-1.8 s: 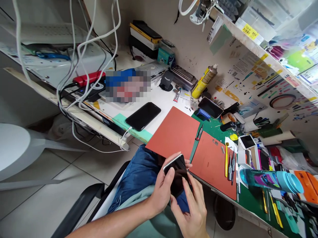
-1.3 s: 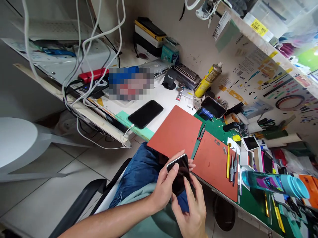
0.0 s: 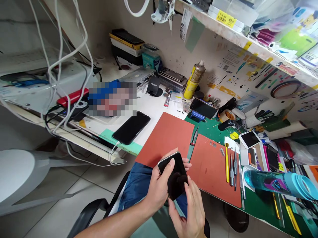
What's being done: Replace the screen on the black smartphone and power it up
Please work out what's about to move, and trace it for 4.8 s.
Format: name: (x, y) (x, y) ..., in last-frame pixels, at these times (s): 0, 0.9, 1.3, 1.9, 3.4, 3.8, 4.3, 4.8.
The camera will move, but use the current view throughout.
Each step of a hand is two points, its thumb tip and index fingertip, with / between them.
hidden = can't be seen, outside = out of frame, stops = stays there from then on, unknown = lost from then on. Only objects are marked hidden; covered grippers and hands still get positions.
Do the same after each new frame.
black smartphone: (174, 175) (175, 151) (174, 150) (174, 152) stops
left hand: (173, 159)/(176, 150) (170, 129)/(180, 132) (169, 129)/(178, 132) stops
right hand: (174, 198)/(186, 184) (167, 172)/(184, 158) stops

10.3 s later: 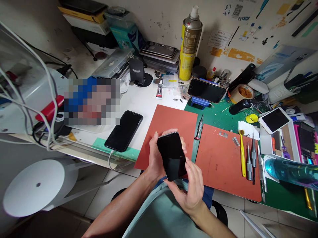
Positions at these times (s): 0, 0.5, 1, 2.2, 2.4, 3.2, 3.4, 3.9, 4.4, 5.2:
black smartphone: (172, 156) (173, 156) (174, 156) (169, 166) (163, 172) (152, 182) (148, 181) (126, 194) (104, 213) (155, 168)
left hand: (159, 131)/(176, 132) (161, 129)/(178, 130) (160, 129)/(178, 129) (153, 137)/(173, 135) (144, 146)/(167, 137) (125, 177)/(143, 143) (122, 181)/(140, 145) (74, 187)/(115, 157) (69, 190)/(101, 168) (144, 138)/(162, 131)
right hand: (169, 177)/(186, 165) (168, 177)/(188, 163) (170, 179)/(190, 162) (165, 188)/(184, 174) (160, 196)/(181, 180) (153, 207)/(175, 183) (151, 207)/(174, 179) (136, 215)/(153, 191) (118, 232)/(119, 226) (159, 190)/(175, 179)

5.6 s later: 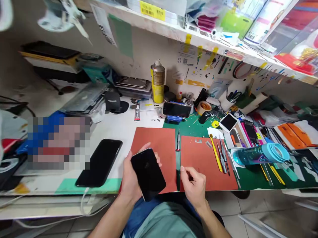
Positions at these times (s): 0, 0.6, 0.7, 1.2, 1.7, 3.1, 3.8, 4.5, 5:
left hand: (136, 150)/(149, 145) (132, 152)/(145, 146) (132, 152)/(145, 146) (132, 153)/(146, 147) (132, 153)/(146, 147) (131, 153)/(149, 148) (131, 153)/(147, 146) (128, 156)/(147, 145) (128, 155)/(147, 145)
right hand: (183, 169)/(181, 176) (177, 171)/(176, 180) (177, 171)/(176, 180) (176, 172)/(174, 179) (176, 171)/(174, 178) (174, 173)/(174, 177) (160, 195)/(168, 179) (152, 194)/(159, 177) (155, 193)/(159, 178)

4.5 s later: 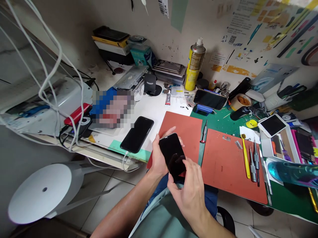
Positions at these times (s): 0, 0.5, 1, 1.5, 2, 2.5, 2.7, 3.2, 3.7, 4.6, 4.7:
left hand: (159, 133)/(175, 128) (160, 133)/(175, 128) (160, 132)/(175, 127) (162, 130)/(176, 127) (164, 129)/(178, 127) (165, 128)/(180, 127) (165, 129)/(180, 127) (165, 128)/(180, 127) (165, 128)/(179, 127) (163, 131)/(178, 127) (163, 131)/(178, 128)
right hand: (174, 173)/(182, 160) (177, 173)/(183, 161) (180, 174)/(184, 160) (184, 175)/(188, 158) (189, 174)/(192, 158) (193, 171)/(192, 156) (194, 171)/(193, 156) (194, 171)/(193, 156) (187, 175)/(190, 157) (176, 174)/(183, 159) (176, 174)/(183, 159)

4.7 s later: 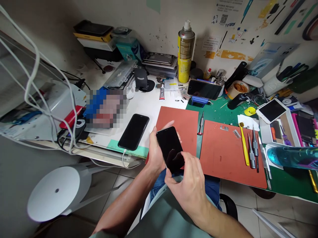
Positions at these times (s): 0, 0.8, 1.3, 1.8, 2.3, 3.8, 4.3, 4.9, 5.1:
right hand: (173, 167)/(179, 153) (170, 170)/(182, 152) (172, 167)/(185, 151) (177, 170)/(186, 154) stops

